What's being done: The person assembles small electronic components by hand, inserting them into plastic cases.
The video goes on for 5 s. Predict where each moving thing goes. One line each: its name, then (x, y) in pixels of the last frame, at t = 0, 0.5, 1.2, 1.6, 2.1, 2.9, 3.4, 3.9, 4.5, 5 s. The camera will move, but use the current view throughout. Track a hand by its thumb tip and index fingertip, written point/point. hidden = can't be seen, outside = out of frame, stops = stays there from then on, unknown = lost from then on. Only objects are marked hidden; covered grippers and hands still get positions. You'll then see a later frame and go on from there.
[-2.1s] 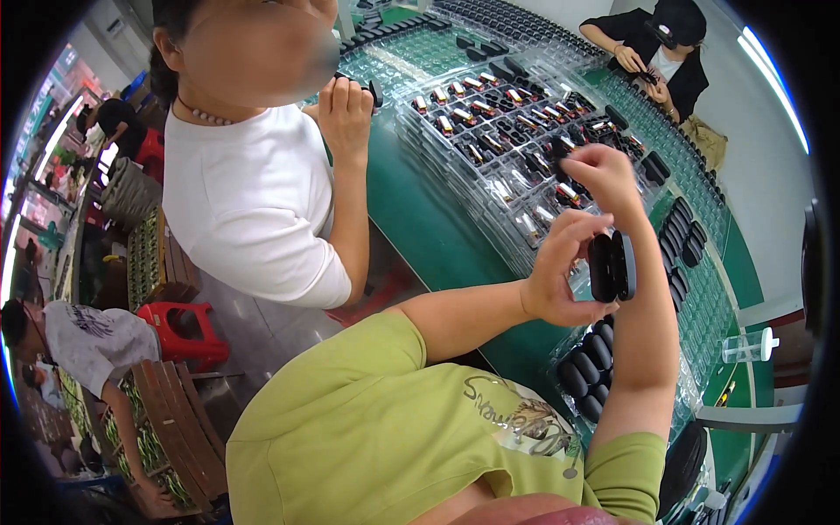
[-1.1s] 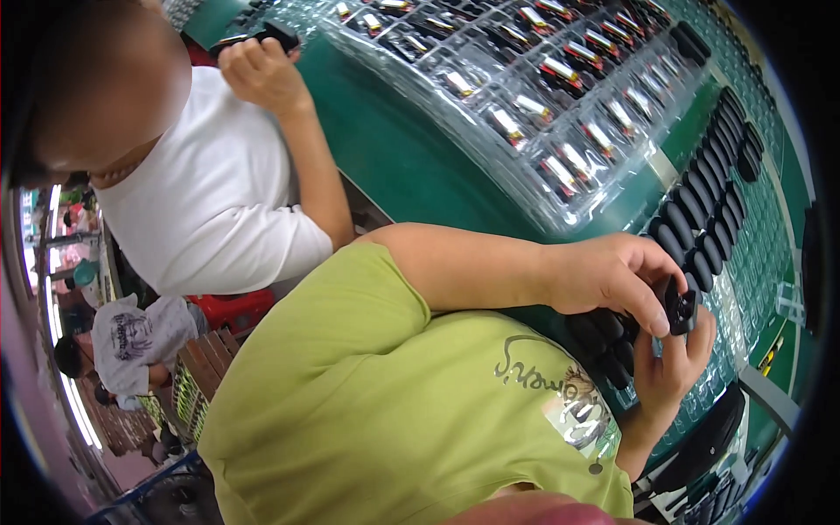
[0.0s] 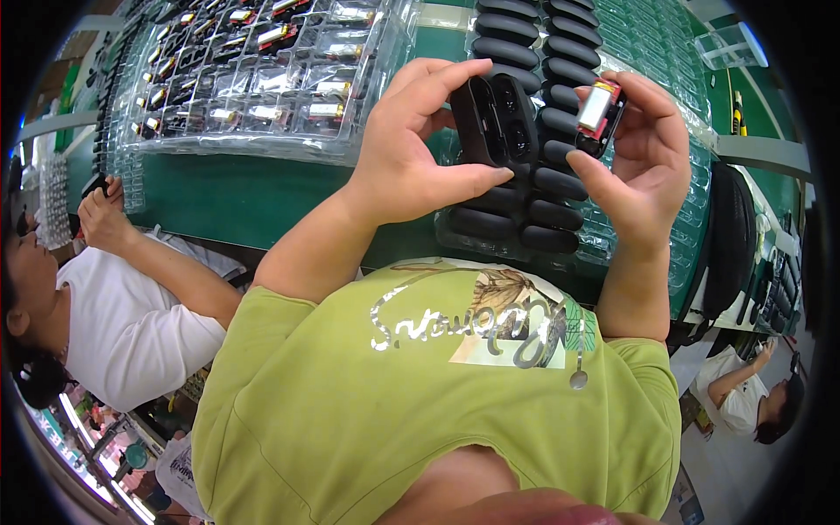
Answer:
black earbud charging case: (491, 121) (497, 141) (504, 154) (500, 161) (502, 172) (502, 169) (507, 162) (519, 116) (699, 133) hidden
black insert with battery and red circuit board: (598, 115) (519, 141) (524, 154) (538, 163) (516, 174) (516, 168) (518, 162) hidden hidden hidden
left hand: (495, 172)/(491, 66) (493, 179)/(510, 95) (497, 195)/(515, 114) (499, 206)/(505, 124) (496, 214)/(501, 138) (495, 207)/(502, 130) (512, 206)/(507, 129) (525, 102)/(509, 78) (738, 127)/(682, 102) unknown
right hand: (568, 152)/(613, 74) (526, 183)/(535, 101) (522, 197)/(530, 116) (534, 205)/(550, 122) (514, 221)/(529, 141) (518, 212)/(529, 130) (522, 205)/(516, 123) (520, 150)/(541, 109) (679, 128)/(716, 98) unknown

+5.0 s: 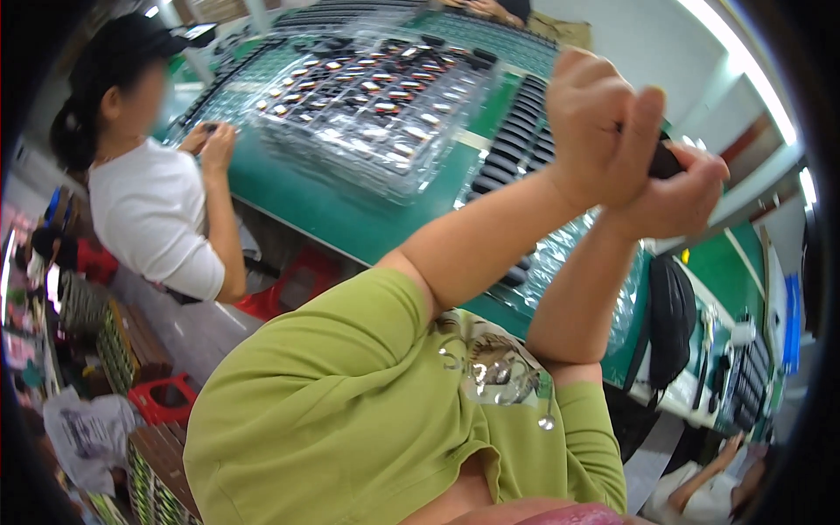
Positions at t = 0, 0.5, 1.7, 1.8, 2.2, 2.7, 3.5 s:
black earbud charging case: (660, 157) (660, 144) (542, 209) (531, 207) (540, 216) (532, 207) (540, 163)
left hand: (653, 97)/(632, 129) (644, 93)/(634, 125) (532, 223)/(538, 164) (529, 224)/(535, 165) (527, 230)/(537, 167) (521, 219)/(533, 182) (519, 214)/(517, 194)
right hand: (687, 135)/(672, 150) (734, 189)/(672, 150) (559, 198)/(552, 194) (558, 200)/(548, 199) (559, 198)/(544, 199) (529, 230)/(545, 192) (553, 166)/(554, 158)

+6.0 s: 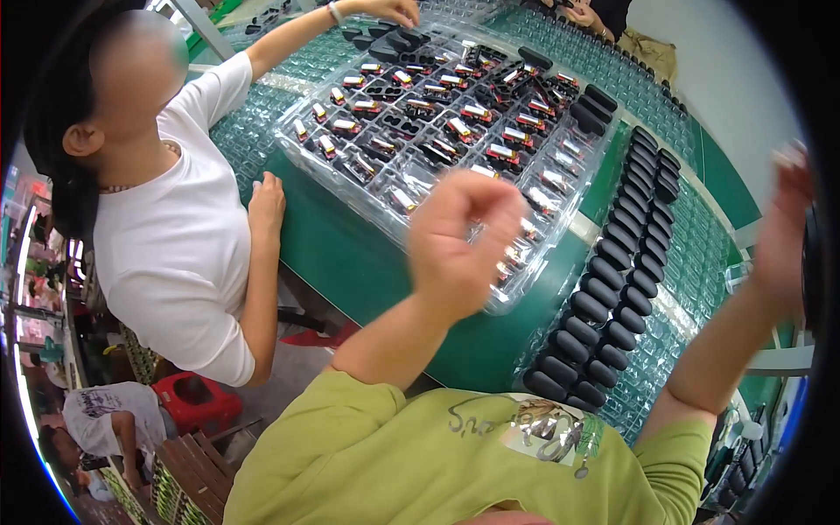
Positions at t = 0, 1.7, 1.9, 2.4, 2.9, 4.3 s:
black earbud charging case: hidden (541, 278) (545, 313) (535, 276) (607, 393) (596, 360)
black insert with battery and red circuit board: (503, 156) (503, 156) (482, 177) (584, 239) (639, 375) (619, 374)
left hand: (498, 210)/(495, 199) (513, 304)/(537, 223) (517, 345)/(559, 268) (514, 322)/(547, 227) (590, 415)/(624, 362) (580, 391)/(619, 332)

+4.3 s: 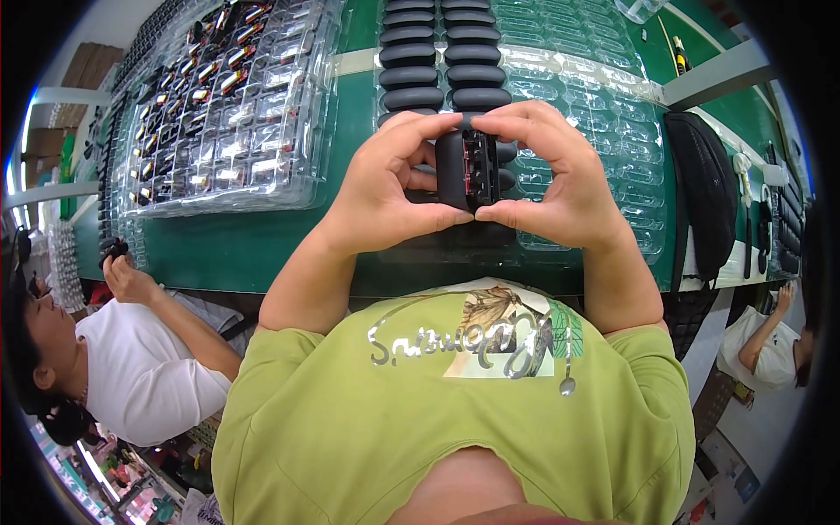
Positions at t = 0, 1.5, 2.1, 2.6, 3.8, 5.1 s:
black earbud charging case: (455, 169) (487, 180) (507, 179) (506, 183) (504, 183) (498, 181)
black insert with battery and red circuit board: (479, 168) (500, 178) (510, 178) hidden (506, 181) (502, 179)
left hand: (465, 217)/(463, 121) (478, 219)/(491, 138) (500, 215)/(501, 142) (500, 216)/(501, 145) (497, 218)/(499, 146) (491, 217)/(496, 141)
right hand: (490, 206)/(480, 124) (499, 215)/(502, 136) (527, 213)/(520, 127) unknown

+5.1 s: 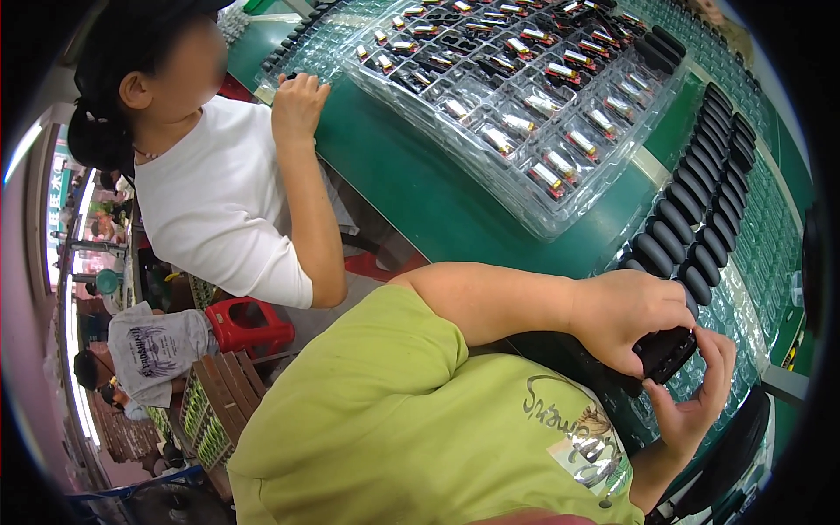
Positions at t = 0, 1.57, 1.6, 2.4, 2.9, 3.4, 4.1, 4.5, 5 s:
black earbud charging case: (663, 352) (667, 358) (667, 358) (660, 356) (656, 360) (642, 343) (641, 342) (641, 351) (648, 347)
black insert with battery and red circuit board: (675, 360) (678, 365) (678, 365) (670, 365) (671, 366) (659, 357) (657, 356) (650, 362) (657, 356)
left hand: (635, 368)/(686, 327) (635, 374)/(684, 335) (634, 375)/(684, 335) (633, 372)/(674, 335) (629, 376)/(667, 334) (622, 367)/(663, 320) (618, 367)/(659, 320) (614, 367)/(656, 325) (619, 367)/(667, 323)
right hand: (650, 381)/(698, 328) (658, 386)/(704, 333) (657, 386)/(704, 332) (652, 386)/(696, 333) (646, 391)/(696, 343) (639, 380)/(687, 334) (639, 382)/(684, 336) (635, 387)/(678, 345) (641, 382)/(686, 336)

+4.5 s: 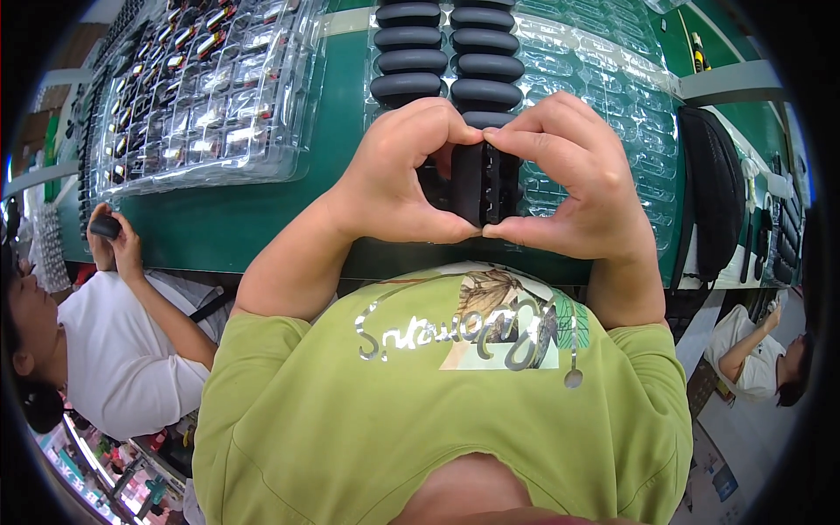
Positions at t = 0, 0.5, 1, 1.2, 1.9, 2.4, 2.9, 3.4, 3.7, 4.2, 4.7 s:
black insert with battery and red circuit board: (492, 182) (490, 172) (497, 173) (504, 172) (488, 181) (489, 181) (493, 183) (511, 172) (490, 177) (490, 181) (496, 182)
right hand: (508, 217)/(501, 141) (506, 209)/(499, 124) (507, 215)/(500, 125) (515, 210)/(510, 119) (504, 213)/(495, 136) (497, 222)/(495, 136) (505, 218)/(500, 138) (521, 202)/(526, 122) (507, 216)/(501, 130) (506, 215)/(496, 136) (504, 226)/(500, 137)

